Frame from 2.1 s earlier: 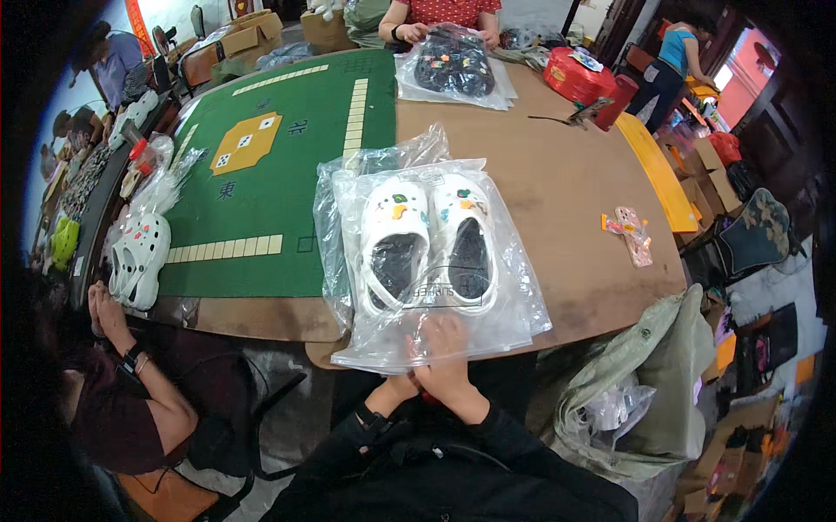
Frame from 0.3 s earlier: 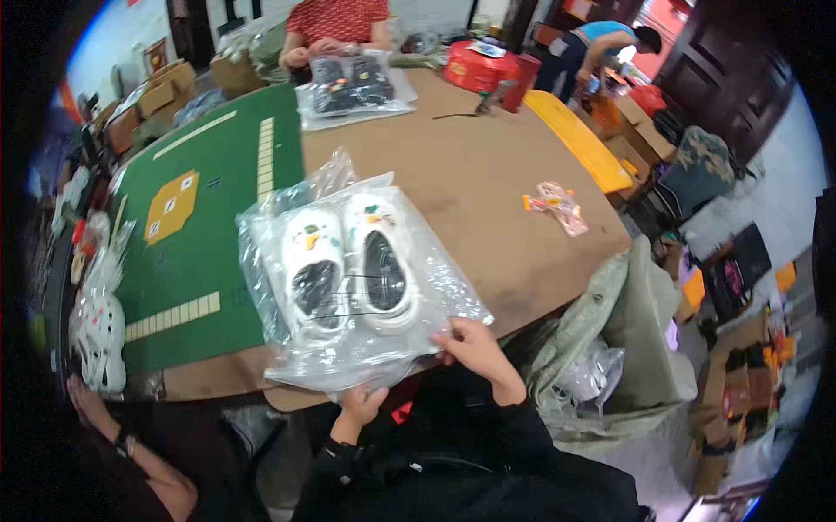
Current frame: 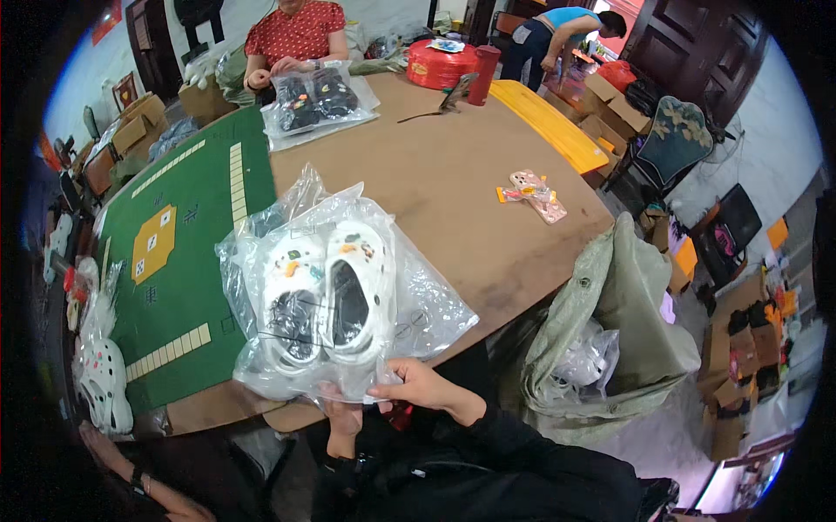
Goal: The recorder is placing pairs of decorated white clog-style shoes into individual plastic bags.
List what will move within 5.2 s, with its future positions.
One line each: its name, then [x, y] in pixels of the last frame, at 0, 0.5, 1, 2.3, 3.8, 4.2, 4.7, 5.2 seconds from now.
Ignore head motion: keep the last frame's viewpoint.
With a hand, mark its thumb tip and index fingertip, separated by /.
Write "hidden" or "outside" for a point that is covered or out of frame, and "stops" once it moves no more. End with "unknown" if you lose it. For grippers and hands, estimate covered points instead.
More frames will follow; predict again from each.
clear plastic bag with white decorated clogs: [323, 303] [321, 300] [321, 301] [325, 299] [348, 302] [344, 297] stops
left hand: [349, 396]/[346, 377] [374, 398]/[365, 379] [376, 395]/[372, 384] [375, 397]/[368, 378] [375, 386]/[380, 378] [370, 384]/[375, 375] [363, 384]/[361, 375] [362, 382]/[357, 366]
right hand: [374, 389]/[375, 389] [378, 394]/[380, 393] [381, 391]/[386, 394] [383, 385]/[387, 396] [447, 305]/[452, 324] [434, 332]/[417, 343] [365, 375]/[367, 366] [366, 378]/[368, 367]

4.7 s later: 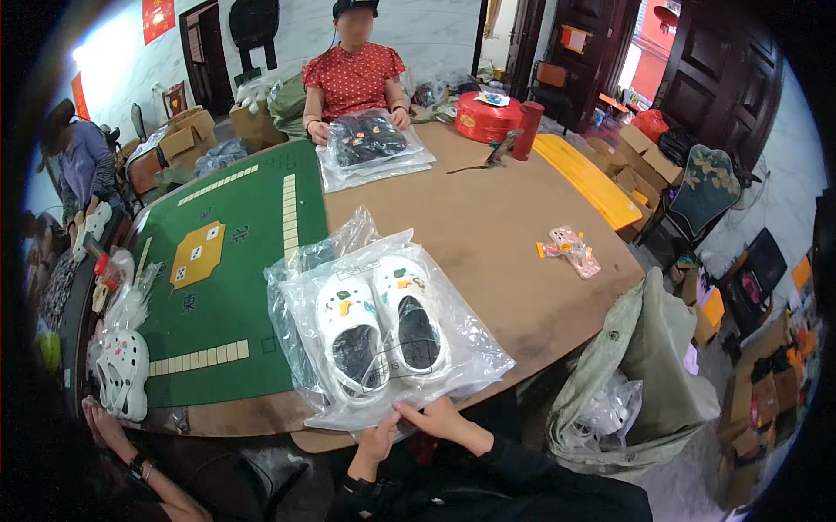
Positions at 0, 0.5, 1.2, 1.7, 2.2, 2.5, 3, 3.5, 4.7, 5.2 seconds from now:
right hand: [399, 408]/[400, 401] [399, 411]/[402, 402] [401, 411]/[405, 406] [400, 412]/[405, 406] [402, 409]/[405, 404] [403, 409]/[404, 403] [403, 408]/[403, 401] [403, 407]/[404, 402] [401, 409]/[403, 402] [417, 407]/[412, 410]

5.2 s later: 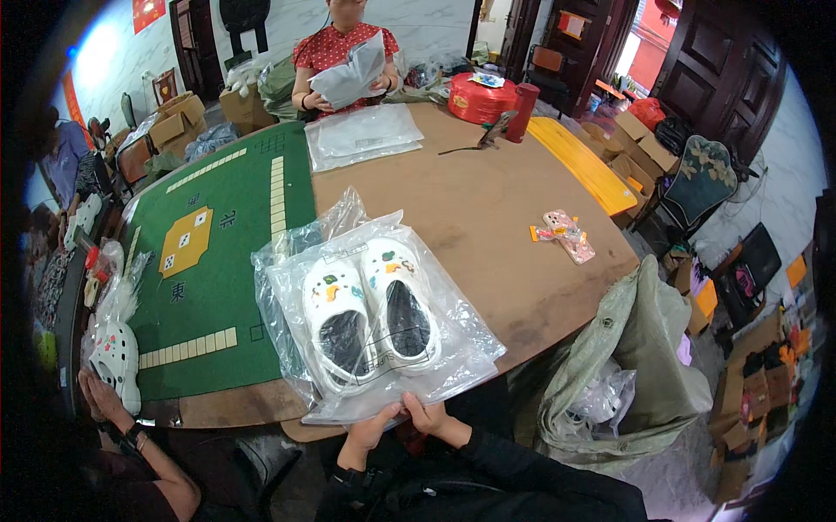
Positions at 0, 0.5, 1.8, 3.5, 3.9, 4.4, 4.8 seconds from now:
left hand: [395, 405]/[400, 396] [416, 404]/[422, 398] [388, 384]/[403, 378] [396, 386]/[410, 391] stops
right hand: [407, 395]/[402, 397] [445, 376]/[435, 377] [400, 403]/[398, 383] [411, 393]/[409, 379] [413, 390]/[410, 376] stops

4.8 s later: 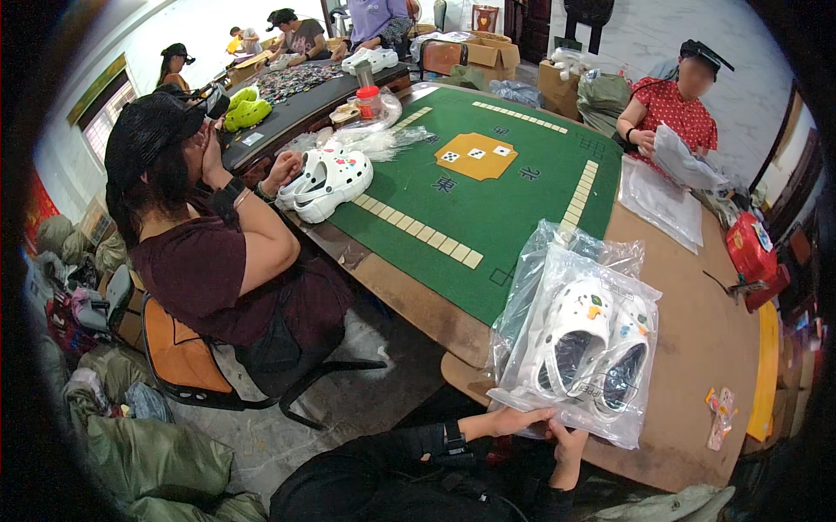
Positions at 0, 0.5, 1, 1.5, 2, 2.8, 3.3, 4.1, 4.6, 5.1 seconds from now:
left hand: [552, 411]/[553, 420] [552, 413]/[555, 417] [553, 412]/[555, 419] [553, 413]/[555, 419] [553, 413]/[556, 419] [536, 422]/[539, 425] [525, 414]/[524, 425] [532, 414]/[534, 408] [527, 407]/[531, 405] [527, 406]/[530, 407]

